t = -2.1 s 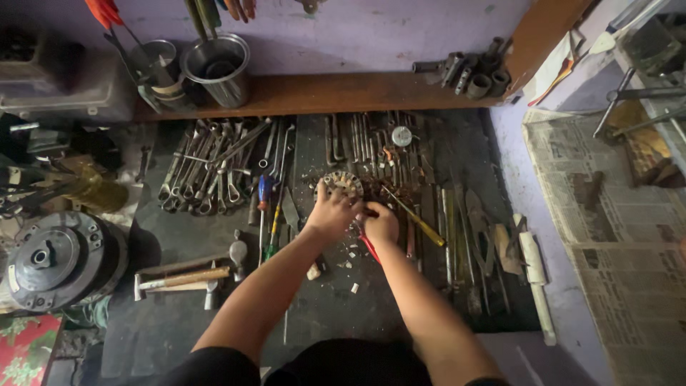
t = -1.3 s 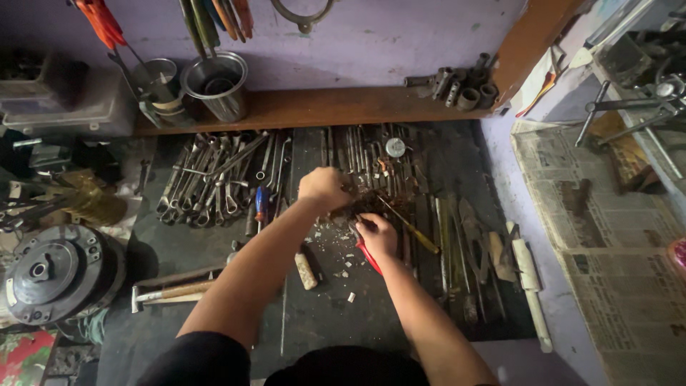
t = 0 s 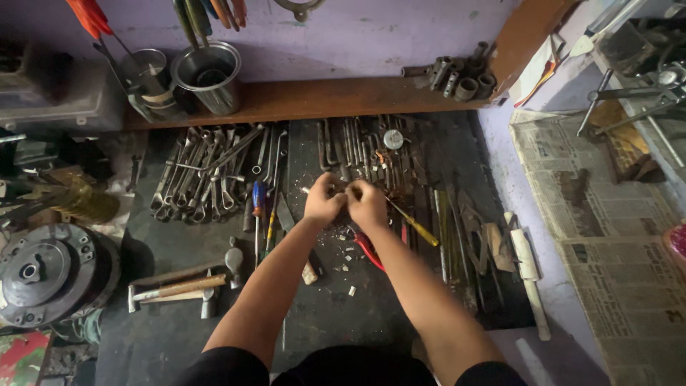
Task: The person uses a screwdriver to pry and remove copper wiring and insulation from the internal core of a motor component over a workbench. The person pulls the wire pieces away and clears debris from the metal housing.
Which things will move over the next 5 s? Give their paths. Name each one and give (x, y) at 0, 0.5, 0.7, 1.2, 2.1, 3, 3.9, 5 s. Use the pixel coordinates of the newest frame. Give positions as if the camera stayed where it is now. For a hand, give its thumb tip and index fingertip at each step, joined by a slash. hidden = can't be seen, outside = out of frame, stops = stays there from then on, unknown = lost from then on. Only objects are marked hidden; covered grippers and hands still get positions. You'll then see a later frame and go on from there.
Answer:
left hand: (342, 195)/(339, 184) (345, 194)/(338, 182) (345, 194)/(338, 184) (344, 196)/(338, 187) (346, 195)/(350, 181) (343, 189)/(338, 176) (343, 182)/(340, 180) (331, 181)/(328, 176)
right hand: (347, 189)/(350, 185) (348, 188)/(353, 181) (349, 188)/(352, 184) (349, 190)/(352, 185) (352, 206)/(346, 190) (349, 192)/(347, 189) stops

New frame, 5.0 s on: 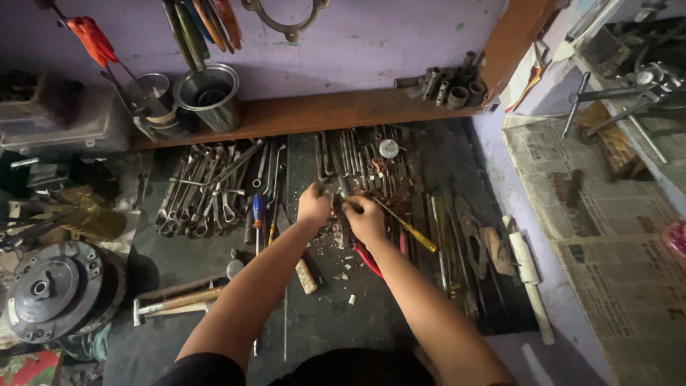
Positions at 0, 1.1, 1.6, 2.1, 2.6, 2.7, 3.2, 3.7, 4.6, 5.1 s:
round motor stator with copper windings: (340, 217) (339, 213) (339, 215) (328, 207) (330, 209) (329, 208) (328, 205) (333, 204) (339, 216) (338, 215)
yellow-handled screwdriver: (408, 227) (408, 227) (408, 227) (408, 227) (408, 227) (405, 225) (420, 221) (387, 219) (368, 225) (364, 219)
left hand: (327, 191)/(324, 187) (336, 213)/(332, 212) (335, 199)/(333, 197) (323, 200)/(325, 188) (329, 204)/(329, 193) (326, 200)/(325, 186) (310, 202)/(319, 181) (329, 199)/(326, 182) (332, 209)/(329, 192) (331, 210)/(327, 192)
right hand: (344, 206)/(347, 200) (350, 214)/(353, 201) (341, 208)/(344, 199) (331, 212)/(336, 194) (371, 220)/(375, 203) (392, 228)/(400, 214) (421, 226)/(424, 216) (391, 229)/(387, 214) (371, 226)/(369, 214) (369, 219)/(366, 217)

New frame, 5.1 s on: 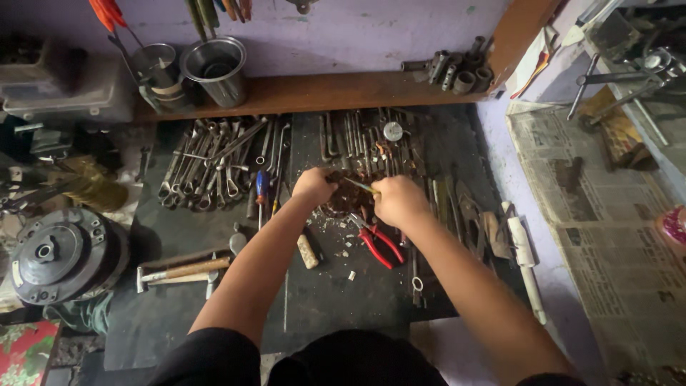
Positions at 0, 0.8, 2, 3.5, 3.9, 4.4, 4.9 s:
yellow-handled screwdriver: (374, 192) (369, 185) (370, 195) (369, 196) (365, 203) (371, 194) (366, 180)
right hand: (377, 194)/(374, 193) (374, 190)/(376, 191) (374, 194)/(369, 187) (379, 206)/(372, 194) (372, 218)/(366, 201) (381, 202)/(372, 191) (377, 186)/(368, 179)

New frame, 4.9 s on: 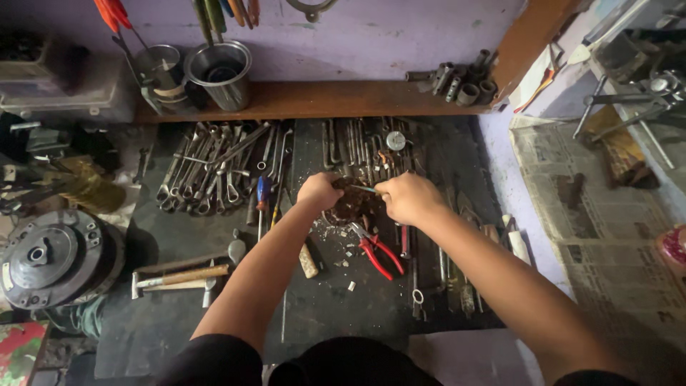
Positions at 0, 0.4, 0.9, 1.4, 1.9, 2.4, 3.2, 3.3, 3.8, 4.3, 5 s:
yellow-handled screwdriver: (378, 191) (378, 190) (378, 190) (373, 182) (366, 186) (377, 197) (372, 201) (366, 194) (367, 199) (389, 201) (385, 201)
left hand: (341, 194)/(339, 177) (341, 193)/(339, 175) (341, 193)/(338, 176) (339, 195)/(339, 175) (337, 196)/(333, 184) (338, 196)/(340, 164) (339, 197)/(332, 174) (340, 197)/(332, 169) (340, 200)/(341, 175) (339, 200)/(327, 193) (340, 200)/(326, 194)
right hand: (386, 196)/(376, 188) (383, 195)/(373, 188) (384, 195)/(374, 188) (379, 185)/(367, 180) (371, 193)/(362, 188) (377, 199)/(371, 193) (375, 206)/(370, 202) (370, 205)/(365, 200) (372, 211)/(365, 206) (392, 207)/(385, 196) (392, 212)/(383, 201)

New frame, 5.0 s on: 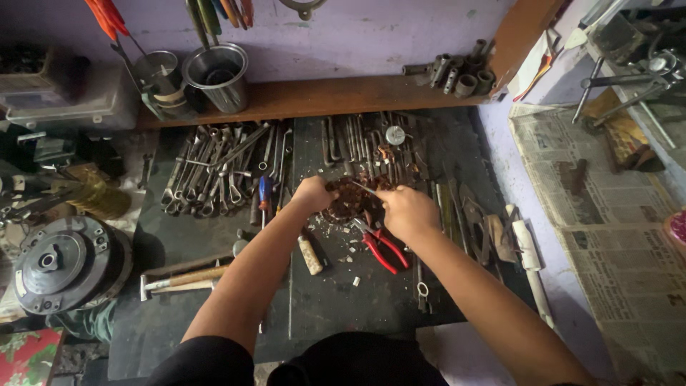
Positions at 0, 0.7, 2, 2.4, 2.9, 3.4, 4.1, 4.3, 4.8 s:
yellow-handled screwdriver: (381, 195) (379, 194) (363, 190) (412, 196) (420, 207) stops
left hand: (338, 196)/(324, 190) (338, 196)/(325, 189) (336, 196)/(326, 190) (344, 187)/(343, 167) (347, 170)/(344, 181) (343, 176)/(341, 164) (333, 186)/(338, 176) (329, 185)/(332, 175) (340, 182)/(336, 178)
right hand: (388, 205)/(378, 195) (386, 204)/(378, 196) (366, 204)/(364, 197) (412, 205)/(416, 198) (414, 219)/(417, 217) stops

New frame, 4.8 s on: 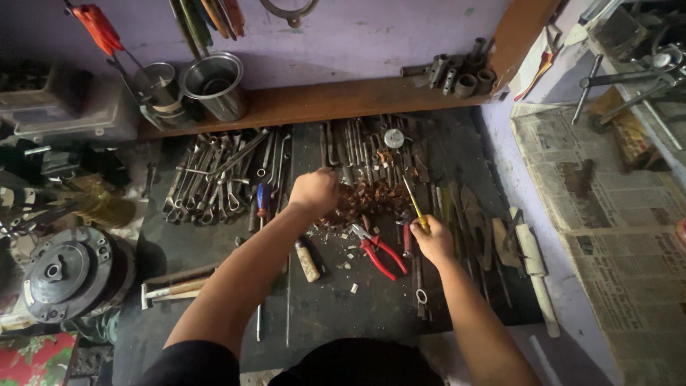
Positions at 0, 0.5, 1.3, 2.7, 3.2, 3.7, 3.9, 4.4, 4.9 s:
yellow-handled screwdriver: (418, 211) (417, 211) (418, 211) (416, 213) (373, 214) (368, 216) stops
left hand: (334, 190)/(331, 186) (337, 177)/(331, 174) (283, 115)/(285, 100) (332, 195)/(333, 181) (330, 202)/(329, 191) stops
right hand: (412, 225)/(416, 224) (411, 226)/(416, 225) (412, 226)/(417, 224) (411, 225)/(418, 224) (375, 222)/(376, 207) (375, 226)/(370, 212) (375, 225)/(367, 212) (371, 227)/(366, 215) (365, 224)/(362, 210)

